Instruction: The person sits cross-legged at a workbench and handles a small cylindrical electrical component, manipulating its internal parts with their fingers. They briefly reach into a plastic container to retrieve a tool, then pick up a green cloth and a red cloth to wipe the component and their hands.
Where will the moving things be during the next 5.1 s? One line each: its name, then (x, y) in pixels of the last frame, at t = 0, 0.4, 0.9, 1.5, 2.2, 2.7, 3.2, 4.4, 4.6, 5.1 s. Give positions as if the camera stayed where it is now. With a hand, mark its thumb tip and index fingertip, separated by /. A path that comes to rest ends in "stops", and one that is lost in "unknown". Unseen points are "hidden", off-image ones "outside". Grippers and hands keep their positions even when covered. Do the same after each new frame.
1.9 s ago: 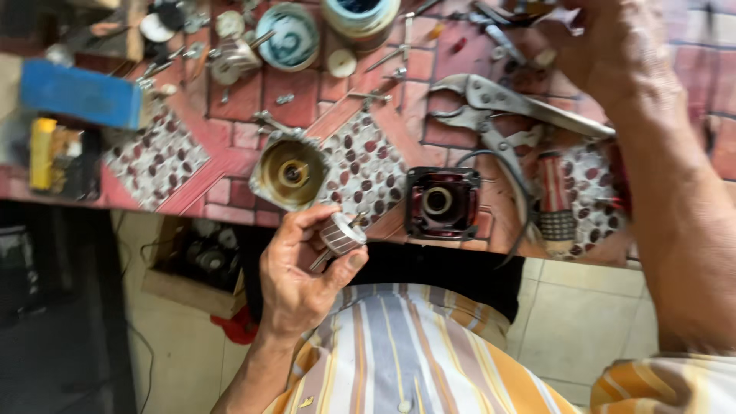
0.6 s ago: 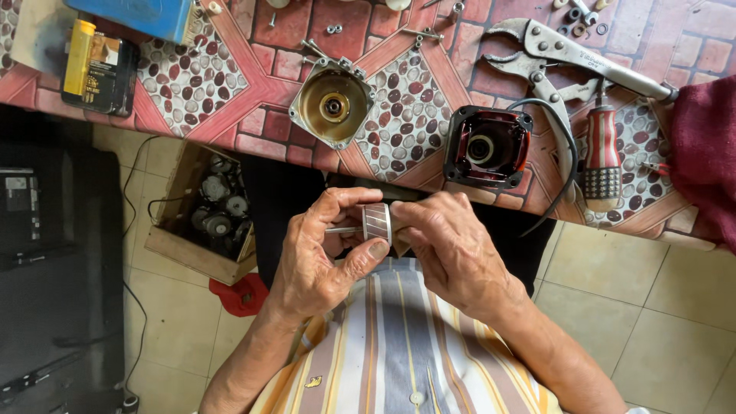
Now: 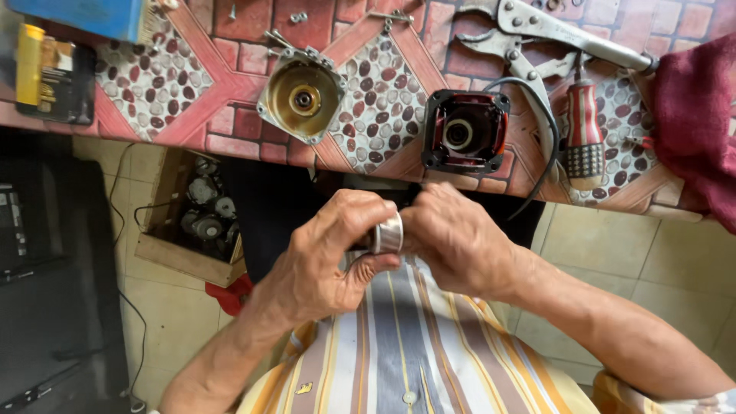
small cylindrical metal motor rotor: (388, 231) (383, 232) (388, 232) (392, 234) (376, 227) (369, 229) (373, 226) (392, 237) (388, 233) (401, 220)
folded piece of sandpaper: hidden hidden hidden hidden (398, 234) (422, 239) (417, 236) (465, 195) (447, 192) (386, 256)
left hand: (396, 268)/(391, 218) (389, 232)/(386, 232) (396, 256)/(388, 220) (401, 258)/(392, 222) (384, 224)/(378, 227) (377, 254)/(371, 216) (384, 252)/(373, 210) (396, 265)/(397, 221) (393, 268)/(388, 216) (392, 289)/(396, 194)
right hand: (408, 242)/(401, 233) (413, 244)/(403, 236) (418, 246)/(407, 236) (426, 245)/(408, 239) (408, 238)/(402, 224) (434, 233)/(417, 226) (429, 254)/(430, 222) (404, 240)/(399, 232) (400, 240)/(399, 238) (411, 253)/(378, 228)

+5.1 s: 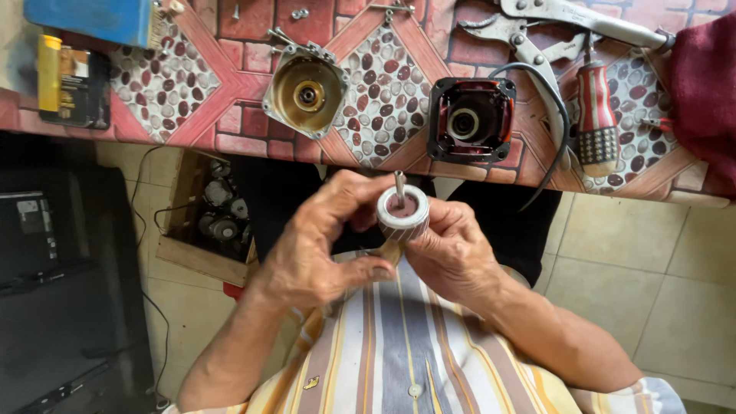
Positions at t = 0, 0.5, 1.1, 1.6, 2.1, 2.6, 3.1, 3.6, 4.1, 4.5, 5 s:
small cylindrical metal motor rotor: (403, 213) (399, 215) (416, 203) (406, 214) (411, 208) (406, 229) (396, 235) (396, 243) (426, 226) (394, 237) (391, 238)
folded piece of sandpaper: (389, 250) (441, 187) (385, 222) (382, 234) (390, 228) hidden hidden hidden (250, 229) (300, 257) (345, 264)
left hand: (394, 281)/(397, 187) (390, 237)/(393, 194) (335, 210)/(379, 194) (387, 221)/(392, 209) (382, 213)/(389, 208) (369, 223)/(382, 223) (363, 231)/(371, 230) (378, 239)/(371, 243) (239, 202)/(252, 217) (316, 239)/(322, 239) (374, 235)/(383, 233)
right hand: (413, 245)/(381, 223) (411, 244)/(394, 238) (417, 245)/(423, 196) (421, 232)/(412, 218) (413, 247)/(424, 194) (416, 249)/(412, 226) (405, 245)/(402, 236) (405, 246)/(400, 244) (426, 259)/(449, 223) (412, 245)/(404, 237) (403, 221)/(374, 260)

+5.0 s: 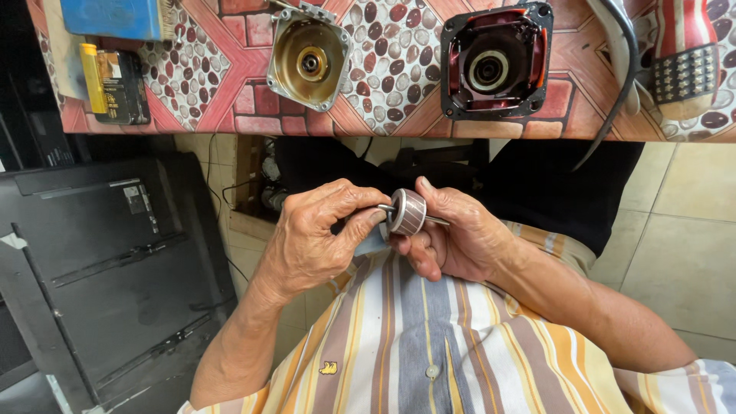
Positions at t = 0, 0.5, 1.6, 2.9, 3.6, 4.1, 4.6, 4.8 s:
small cylindrical metal motor rotor: (407, 213) (408, 210) (474, 216) (204, 150) (184, 75) (211, 100) outside outside
folded piece of sandpaper: (370, 239) (375, 241) (422, 18) stops
left hand: (381, 213)/(392, 209) (382, 212)/(389, 213) (388, 192)/(441, 110) (214, 150)/(229, 131) (191, 68)/(200, 51) (218, 108)/(224, 85) outside outside
right hand: (424, 192)/(395, 235) (424, 183)/(387, 235) (480, 262)/(500, 202) (423, 201)/(402, 203) outside outside unknown

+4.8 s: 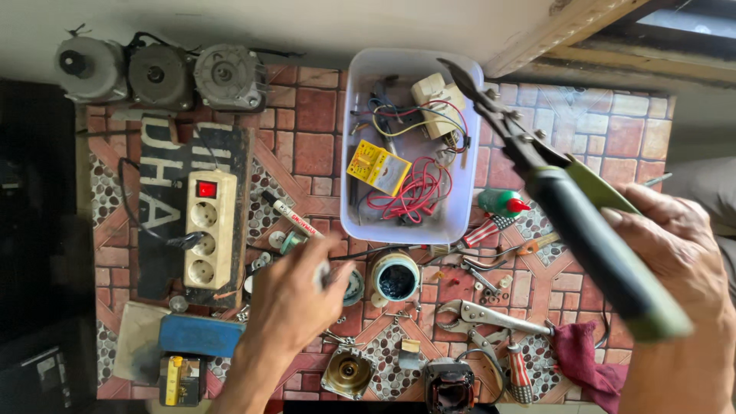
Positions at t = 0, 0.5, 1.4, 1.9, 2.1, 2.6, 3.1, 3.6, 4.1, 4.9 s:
small cylindrical metal motor rotor: (323, 276) hidden hidden (396, 142) (361, 91) hidden hidden hidden hidden (315, 410)
green-handled tin snips: (552, 184) (595, 209) (608, 258) (610, 259) (616, 248) (596, 237) (578, 234) (602, 197) (488, 141) (403, 131)
translucent plastic container: (412, 147) (412, 147) (412, 147) (390, 148) (401, 149) (395, 150) stops
cream plastic switch assembly with wires: (438, 106) (438, 106) (450, 91) (412, 143) (403, 87) (409, 89) stops
yellow multimeter with red leads: (379, 168) (379, 168) (379, 168) (379, 168) (379, 168) (379, 168) (407, 134) (368, 182) (375, 183) (364, 201)
left hand: (352, 274)/(342, 247) (373, 154)/(379, 159) (437, 120)/(449, 88) (401, 156)/(393, 133) (392, 102)/(381, 88) (408, 142)/(399, 91) (383, 155)/(396, 116) (345, 200)/(371, 192) (353, 201)/(375, 191) outside/(326, 386)
right hand: (609, 219)/(593, 230) (619, 271)/(586, 255) (626, 320)/(589, 306) (633, 329)/(612, 336) (640, 316)/(635, 338) (632, 320)/(599, 312) (615, 314)/(616, 340) (637, 304)/(600, 297) (551, 205)/(536, 203) (473, 167)/(492, 139)

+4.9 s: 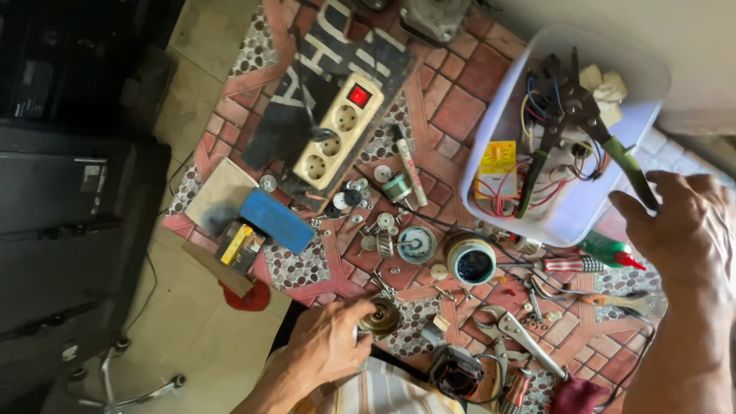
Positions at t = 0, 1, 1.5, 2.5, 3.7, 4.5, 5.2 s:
small cylindrical metal motor rotor: (358, 334) (250, 343) hidden hidden (292, 324) (285, 319) (283, 321)
blue rectangular box: (276, 221) (276, 221) (278, 221) (281, 226) (281, 226) (342, 215) (374, 204)
left hand: (369, 345)/(372, 319) (263, 344)/(261, 336) (194, 248)/(166, 213) (319, 282)/(320, 279) (304, 325)/(305, 322) (294, 319)/(295, 314) (293, 319)/(295, 314)
right hand: (619, 204)/(652, 188) (305, 201)/(294, 166) (284, 258)/(289, 228) (345, 331)/(359, 316) (318, 381)/(329, 370) (328, 246)/(351, 242) (353, 182)/(380, 183)

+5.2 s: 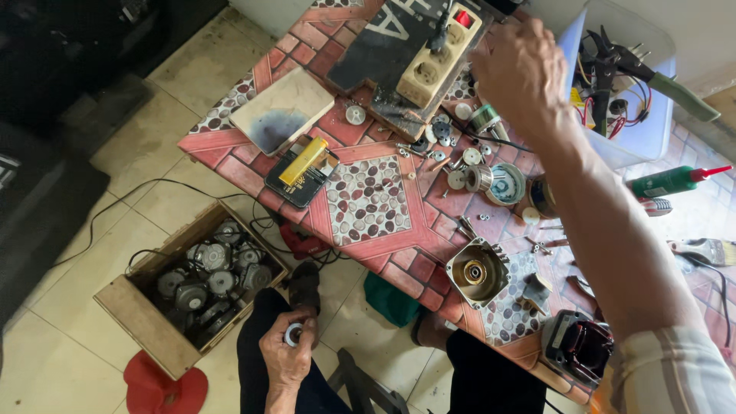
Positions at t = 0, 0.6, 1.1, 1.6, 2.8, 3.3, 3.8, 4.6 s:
small cylindrical metal motor rotor: (294, 335) (293, 338) (292, 338) (291, 344) (281, 349) (296, 361) (296, 337) outside
cream power strip with red switch: (438, 55) (441, 48) (435, 19) (453, 33) hidden hidden hidden hidden
black board with white letters: (393, 44) (394, 36) (393, 7) (379, 35) hidden hidden hidden hidden
blue rectangular box: (523, 50) (528, 66) (528, 66) (528, 66) hidden hidden hidden hidden
green cloth: (392, 300) (392, 300) (392, 300) (392, 300) (392, 300) (392, 300) (380, 304) outside
left hand: (311, 329)/(313, 324) (308, 335)/(311, 325) (309, 333)/(309, 327) (309, 337)/(308, 328) (297, 336)/(299, 332) (320, 348)/(316, 348) (314, 327)/(314, 322) outside
right hand: (469, 67)/(498, 67) (385, 137)/(396, 80) (403, 71)/outside (379, 116)/(409, 60) (389, 302)/(411, 290) (376, 275)/(382, 273) (392, 324)/(388, 309) outside

